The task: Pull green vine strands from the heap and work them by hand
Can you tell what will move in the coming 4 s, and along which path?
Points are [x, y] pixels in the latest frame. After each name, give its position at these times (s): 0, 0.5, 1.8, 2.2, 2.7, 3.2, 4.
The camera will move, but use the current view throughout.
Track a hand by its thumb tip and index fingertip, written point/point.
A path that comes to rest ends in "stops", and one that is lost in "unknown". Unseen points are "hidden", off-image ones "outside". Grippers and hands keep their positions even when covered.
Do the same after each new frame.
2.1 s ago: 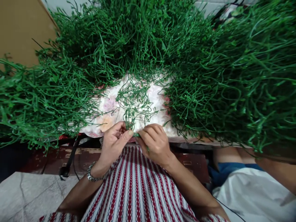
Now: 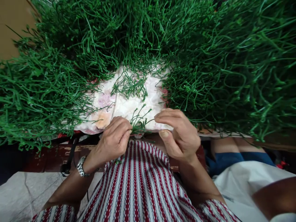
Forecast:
green vine sprig: [136, 128] [138, 130] [134, 139] [143, 134] [141, 144] [137, 136] [135, 141]
small wad of green vine tips: hidden hidden [158, 146] hidden hidden hidden [168, 143]
left hand: [128, 130]/[133, 133] [133, 134]/[136, 137] [126, 139]/[129, 142] [140, 136]/[145, 134] [133, 139]/[139, 141] [136, 130]/[138, 132] [133, 134]/[133, 138]
right hand: [161, 132]/[157, 122] [141, 133]/[141, 129] [167, 142]/[163, 142] [151, 137]/[147, 134] [147, 136]/[148, 139] [139, 138]/[139, 130] [168, 141]/[167, 146]

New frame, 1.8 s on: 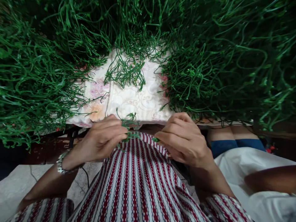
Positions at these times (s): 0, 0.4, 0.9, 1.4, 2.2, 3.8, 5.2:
green vine sprig: [129, 133] [140, 127] [138, 138] [133, 130] [131, 136] [130, 124] [132, 132]
small wad of green vine tips: [156, 140] hidden hidden hidden [167, 137] [210, 133] [153, 132]
left hand: [121, 134]/[125, 136] [137, 129]/[142, 128] [129, 133]/[135, 135] [133, 124]/[134, 126] [128, 128]/[129, 132] [136, 94]/[132, 93] [142, 95]/[135, 96]
right hand: [166, 135]/[162, 135] [148, 130]/[144, 127] [144, 129]/[146, 132] [136, 132]/[135, 123] [167, 135]/[167, 140] [183, 132]/[185, 118] [145, 131]/[146, 135]

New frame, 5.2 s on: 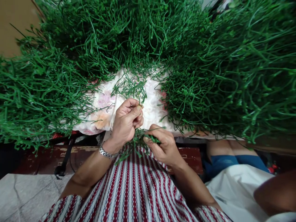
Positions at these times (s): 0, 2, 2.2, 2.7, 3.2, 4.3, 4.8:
green vine sprig: [136, 138] [131, 143] [136, 141] [141, 128] [134, 130] [136, 135] [134, 134]
left hand: [146, 107]/[140, 108] [135, 131]/[132, 129] [137, 130]/[133, 127] [148, 105]/[142, 106] [144, 108]/[139, 109] [142, 124]/[138, 119] [134, 132]/[134, 136]

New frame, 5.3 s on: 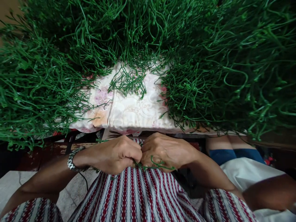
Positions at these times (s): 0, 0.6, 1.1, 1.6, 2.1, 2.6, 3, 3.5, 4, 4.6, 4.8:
green vine sprig: [138, 164] [127, 135] [124, 135] [116, 127] [105, 129] [120, 125] [122, 124] [129, 118] [136, 113] [128, 122] [128, 129]
small wad of green vine tips: hidden [158, 113] [132, 125] [148, 111] [132, 128] [139, 124] [146, 122] [155, 117] [147, 111] [140, 120] [142, 122]
left hand: [135, 157]/[132, 168] [135, 122]/[129, 122] [128, 103]/[122, 106] [123, 95]/[119, 97] [88, 88]/[88, 98] [108, 141]/[113, 134] [120, 119]/[130, 115] [119, 115]/[123, 119] [128, 123]/[136, 124] [129, 117]/[133, 120] [129, 118]/[133, 122]
right hand: [147, 162]/[152, 167] [151, 120]/[146, 119] [128, 133]/[133, 139] [143, 114]/[138, 113] [128, 131]/[129, 132] [132, 118]/[137, 119] [130, 124]/[131, 122] [146, 125]/[145, 117] [137, 113]/[142, 121] [129, 126]/[130, 116] [132, 123]/[133, 121]

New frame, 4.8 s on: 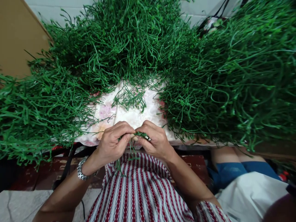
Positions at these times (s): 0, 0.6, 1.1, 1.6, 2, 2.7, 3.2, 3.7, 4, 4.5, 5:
green vine sprig: [130, 142] [135, 168] [123, 136] [123, 141] [125, 138] [133, 170] [117, 148] [125, 145] [125, 148] [125, 154] [118, 144]
small wad of green vine tips: [142, 135] [154, 171] [164, 141] [141, 130] [144, 131] [149, 168] [157, 142] [142, 130] [141, 135] [144, 145] [159, 140]
left hand: [131, 132]/[135, 136] [120, 163]/[129, 173] [130, 130]/[132, 134] [134, 124]/[135, 124] [136, 135]/[135, 133] [138, 167]/[130, 179] [125, 137]/[125, 139] [136, 127]/[135, 130] [135, 128]/[135, 132] [133, 128]/[131, 133] [123, 116]/[122, 120]
right hand: [134, 137]/[135, 134] [151, 177]/[157, 179] [162, 140]/[163, 148] [131, 133]/[131, 128] [135, 133]/[137, 133] [138, 174]/[143, 176] [149, 143]/[148, 145] [136, 133]/[135, 123] [133, 136]/[134, 138] [137, 147]/[142, 154] [149, 140]/[144, 137]

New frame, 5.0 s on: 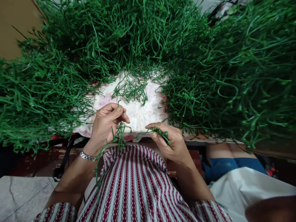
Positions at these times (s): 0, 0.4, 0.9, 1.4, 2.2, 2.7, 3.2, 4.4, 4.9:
green vine sprig: [118, 136] [127, 135] [130, 140] [130, 146] [142, 178] [136, 161] [131, 145] [133, 143] [135, 149]
small wad of green vine tips: [160, 134] [138, 127] [141, 130] [141, 133] [162, 181] hidden hidden hidden hidden
left hand: [124, 108]/[123, 111] [133, 112]/[134, 112] [128, 126]/[133, 127] [128, 131]/[129, 136] unknown
right hand: [150, 133]/[146, 130] [130, 129]/[130, 125] [135, 131]/[132, 131] [134, 134]/[140, 139] [159, 189]/[170, 188] unknown

